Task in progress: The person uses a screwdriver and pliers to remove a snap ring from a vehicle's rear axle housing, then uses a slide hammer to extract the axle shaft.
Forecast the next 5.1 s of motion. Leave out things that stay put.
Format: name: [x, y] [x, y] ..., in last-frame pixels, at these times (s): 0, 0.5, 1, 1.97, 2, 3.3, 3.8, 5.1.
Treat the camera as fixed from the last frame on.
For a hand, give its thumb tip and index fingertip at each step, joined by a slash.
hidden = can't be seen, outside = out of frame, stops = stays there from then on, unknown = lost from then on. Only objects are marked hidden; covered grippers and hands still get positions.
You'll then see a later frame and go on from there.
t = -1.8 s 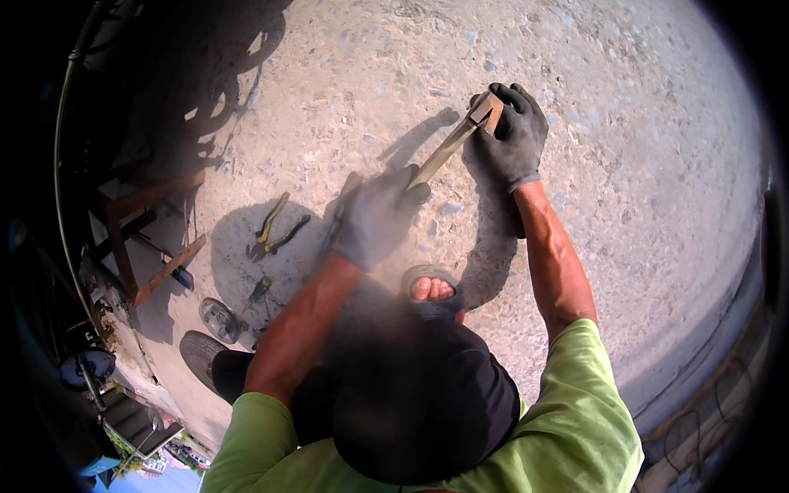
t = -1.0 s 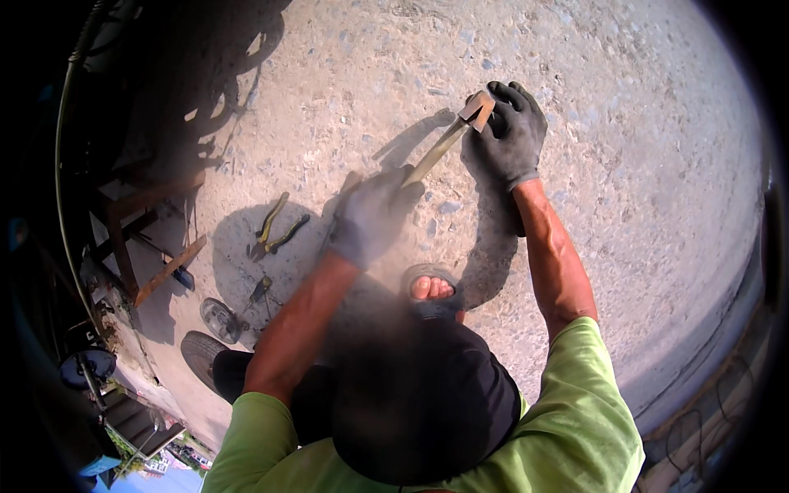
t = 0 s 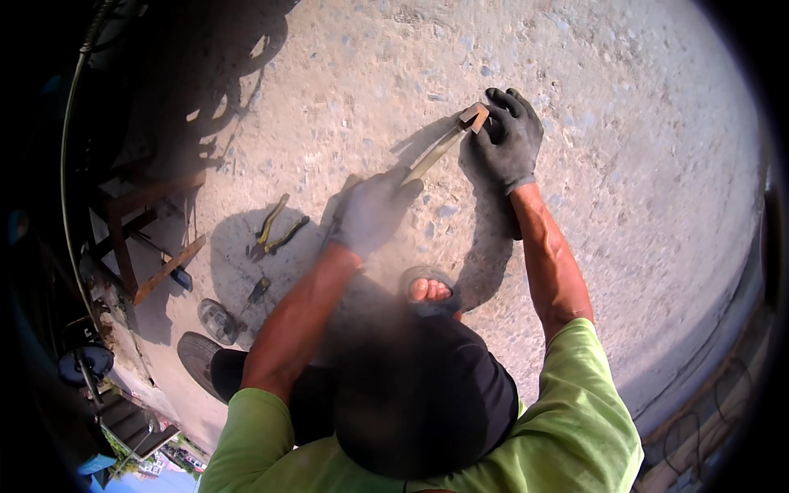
claw hammer with pale handle: [438, 152] [391, 199] [407, 209] [407, 209] [407, 209] [407, 209] [407, 209] hidden
slide hammer with cylindrical weight: hidden hidden hidden [288, 317] [288, 317] [291, 325] [284, 330] [149, 487]
left hand: [415, 186]/[405, 177] [377, 224]/[392, 233] [395, 251]/[391, 237] [226, 309]/[231, 303] [223, 313]/[229, 307] [246, 380]/[250, 376] [244, 389]/[246, 375] [115, 441]/[119, 445]
right hand: [484, 126]/[484, 105] [484, 125]/[483, 102] [477, 108]/[482, 96] [279, 287]/[287, 285] [280, 285]/[288, 284] [319, 295]/[302, 292] [306, 300]/[296, 295] outside

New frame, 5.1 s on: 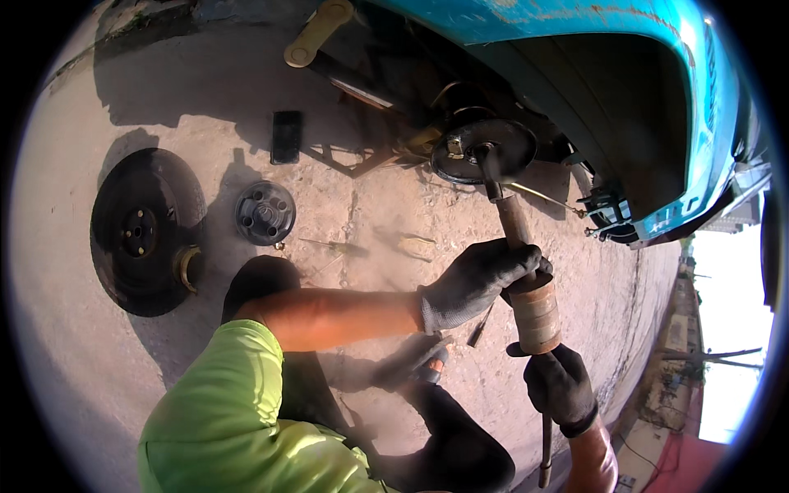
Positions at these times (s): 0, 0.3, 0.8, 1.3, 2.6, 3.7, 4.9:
slide hammer with cylindrical weight: [535, 313] [513, 316] [514, 315] [510, 311] [510, 302] stops
left hand: [530, 253]/[541, 269] [518, 256]/[524, 281] [521, 241]/[529, 277] [517, 235]/[523, 274] [515, 204]/[531, 247] [514, 202]/[538, 248] [507, 213]/[534, 236]
right hand: [543, 350]/[513, 350] [518, 355]/[488, 365] [512, 383]/[491, 369] [527, 357]/[486, 370] outside outside outside

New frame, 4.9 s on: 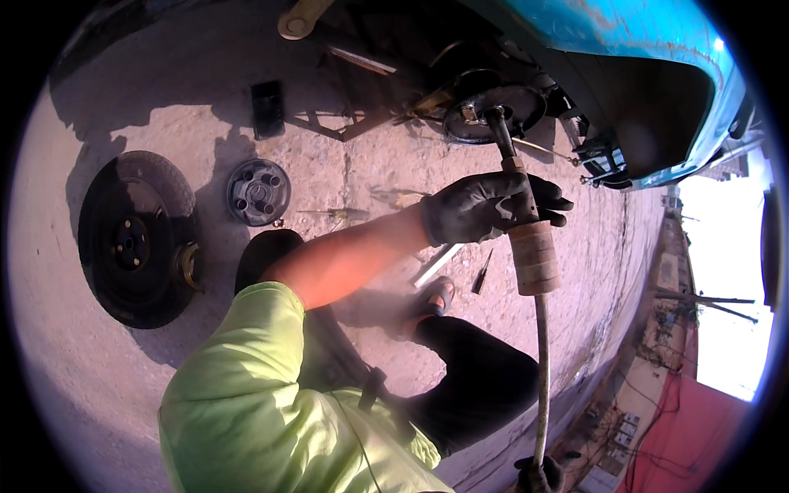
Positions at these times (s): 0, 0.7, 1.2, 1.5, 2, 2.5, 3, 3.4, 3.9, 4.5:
left hand: [526, 177]/[549, 197] [517, 170]/[543, 195] [521, 164]/[544, 191] [517, 169]/[530, 188] [522, 174]/[529, 195] [521, 167]/[535, 185] [522, 159]/[541, 180] [526, 161]/[530, 181] [527, 160]/[532, 177] [529, 155]/[538, 185]
right hand: [535, 465]/[520, 464] [533, 466]/[510, 472] [534, 466]/[512, 473] [537, 460]/[513, 467] [542, 460]/[517, 463] [536, 463]/[514, 463] [534, 452]/[510, 461] [538, 445]/[518, 452] [538, 447]/[516, 450] [535, 452]/[514, 450]

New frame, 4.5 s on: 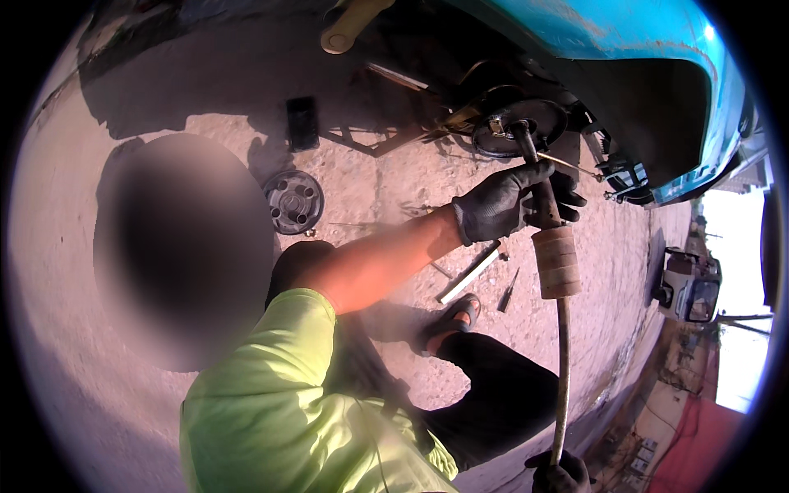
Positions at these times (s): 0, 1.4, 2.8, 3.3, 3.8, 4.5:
slide hammer with cylindrical weight: [557, 263] [558, 264] [566, 369] [564, 363] [563, 359] [565, 354]
left hand: [550, 164]/[559, 194] [546, 175]/[561, 193] [586, 335]/[570, 365] [586, 334]/[567, 366] [586, 330]/[566, 360] [588, 321]/[567, 355]
right hand: [554, 465]/[532, 464] [560, 460]/[538, 450] [515, 177]/[524, 176] [517, 168]/[513, 171] [520, 163]/[514, 174] [513, 182]/[523, 169]

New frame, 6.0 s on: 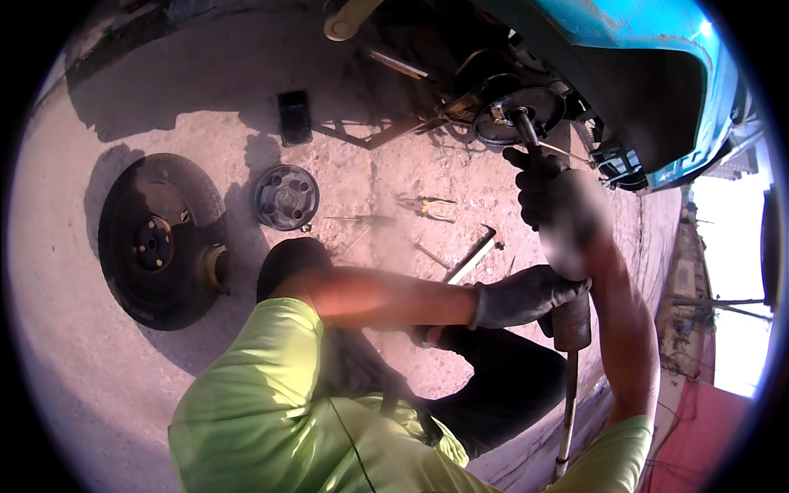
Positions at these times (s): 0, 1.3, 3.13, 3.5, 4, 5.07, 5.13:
slide hammer with cylindrical weight: [571, 318] [573, 308] [563, 292] [569, 296] [571, 289] [564, 270] [561, 270]
left hand: [584, 275]/[573, 314] [583, 268]/[578, 290] [519, 128]/[522, 121] [528, 131]/[527, 128] [522, 137]/[529, 134] [523, 134]/[521, 130] [524, 136]/[520, 132]
right hand: [536, 153]/[503, 157] [533, 163]/[510, 164] [523, 159]/[518, 152] [538, 158]/[534, 168] [538, 169]/[535, 175] [517, 179]/[512, 175] [521, 181]/[518, 181]

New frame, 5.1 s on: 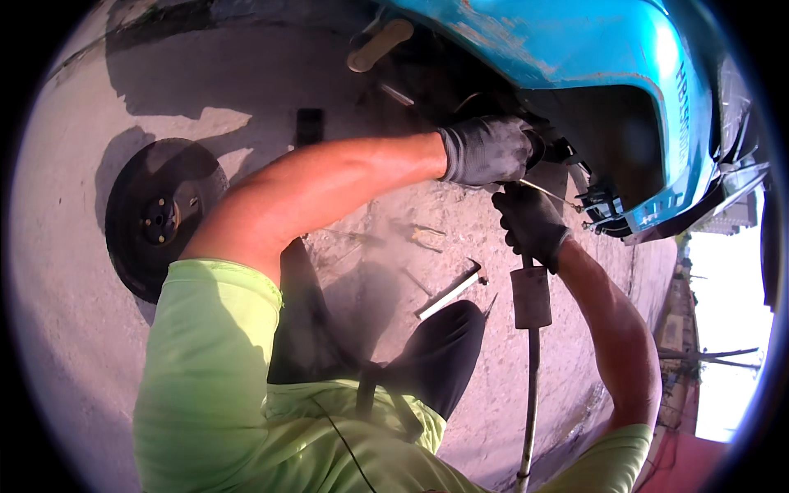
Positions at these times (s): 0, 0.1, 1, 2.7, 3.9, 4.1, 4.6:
slide hammer with cylindrical weight: [531, 297] [528, 297] [526, 288] [523, 275] [538, 276] [539, 275] [550, 283]
left hand: [505, 172]/[504, 169] [506, 174]/[504, 171] [501, 173]/[503, 170] [503, 176]/[501, 174] [515, 170]/[515, 164] [512, 168]/[511, 162] [521, 172]/[521, 164]
right hand: [495, 212]/[491, 208] [498, 214]/[495, 213] [500, 189]/[495, 196] [504, 189]/[502, 196] [516, 205]/[514, 210] [518, 182]/[524, 202] [521, 215]/[517, 216]

